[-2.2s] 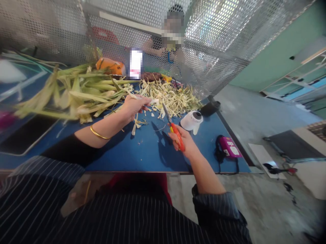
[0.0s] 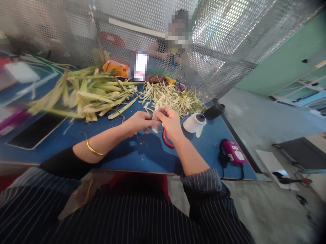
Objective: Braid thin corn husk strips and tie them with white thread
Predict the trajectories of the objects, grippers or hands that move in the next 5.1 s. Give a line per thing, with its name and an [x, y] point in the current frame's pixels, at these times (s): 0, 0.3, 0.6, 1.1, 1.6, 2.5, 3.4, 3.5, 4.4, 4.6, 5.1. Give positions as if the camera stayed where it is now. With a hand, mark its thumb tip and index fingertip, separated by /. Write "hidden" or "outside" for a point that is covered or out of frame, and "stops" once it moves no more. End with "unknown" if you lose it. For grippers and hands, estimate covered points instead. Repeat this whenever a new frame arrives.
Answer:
scissors with red and yellow handles: [165, 134] [165, 134] [165, 134] [165, 134] [165, 134] [172, 126] [169, 126] [168, 126] [169, 124] [167, 125] [183, 130]
pale corn husk strip: [155, 121] [156, 116] [158, 116] [158, 116] [157, 117] [142, 105] [143, 104] [144, 105] [144, 113] [148, 115] [155, 116]
left hand: [161, 124]/[157, 127] [159, 116]/[156, 120] [159, 120]/[156, 121] [161, 119]/[158, 122] [158, 119]/[154, 123] [145, 103]/[144, 107] [146, 105]/[143, 108] [147, 105]/[144, 109] [151, 109]/[149, 112] [155, 111]/[152, 114] [156, 121]/[153, 123]
right hand: [156, 112]/[158, 114] [158, 112]/[161, 115] [158, 113]/[161, 114] [160, 112]/[162, 112] [166, 109]/[167, 110] [172, 127]/[173, 121] [163, 130]/[165, 121] [162, 131]/[165, 121] [172, 126]/[174, 119] [165, 118]/[166, 115] [160, 103]/[158, 107]

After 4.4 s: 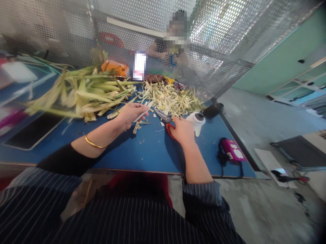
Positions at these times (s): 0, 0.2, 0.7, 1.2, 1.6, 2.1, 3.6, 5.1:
scissors with red and yellow handles: [168, 123] [166, 124] [181, 128] stops
pale corn husk strip: [143, 113] [147, 115] [154, 116] [151, 102] [152, 103] [156, 107] [149, 115] [154, 104]
left hand: [150, 108]/[148, 112] [154, 110]/[151, 114] [155, 120]/[152, 122] [155, 111]/[150, 115] [156, 114]/[152, 115] [159, 116]/[154, 117] [158, 115]/[155, 117] [156, 115]/[152, 114]
right hand: [171, 125]/[173, 118] [164, 117]/[165, 114] [159, 102]/[157, 106] [152, 121]/[152, 118] [156, 116]/[155, 118] [155, 118]/[159, 112] [156, 117]/[157, 118] [158, 116]/[158, 116]

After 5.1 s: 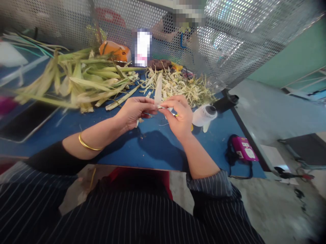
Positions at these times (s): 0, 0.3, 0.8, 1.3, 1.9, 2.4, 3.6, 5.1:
pale corn husk strip: [158, 94] [159, 100] [161, 101] [159, 108] [159, 96] [161, 102] [159, 96] [156, 99]
right hand: [163, 108]/[162, 108] [162, 108]/[161, 110] [162, 108]/[163, 109] [163, 107]/[169, 103] [163, 107]/[162, 109] [163, 108]/[163, 109] [161, 109]/[161, 108] [162, 109]/[159, 110]

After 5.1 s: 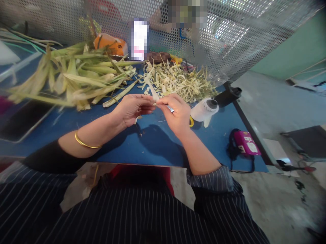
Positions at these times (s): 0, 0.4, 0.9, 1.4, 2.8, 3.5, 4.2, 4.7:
pale corn husk strip: [154, 94] [159, 94] [158, 91] [161, 97] [159, 93] [158, 92] [158, 95] [157, 92]

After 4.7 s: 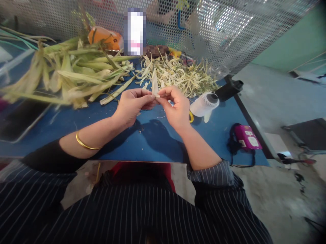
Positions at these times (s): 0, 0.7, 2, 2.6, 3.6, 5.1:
pale corn husk strip: [155, 87] [159, 90] [156, 91] [156, 92] [156, 93] [158, 93]

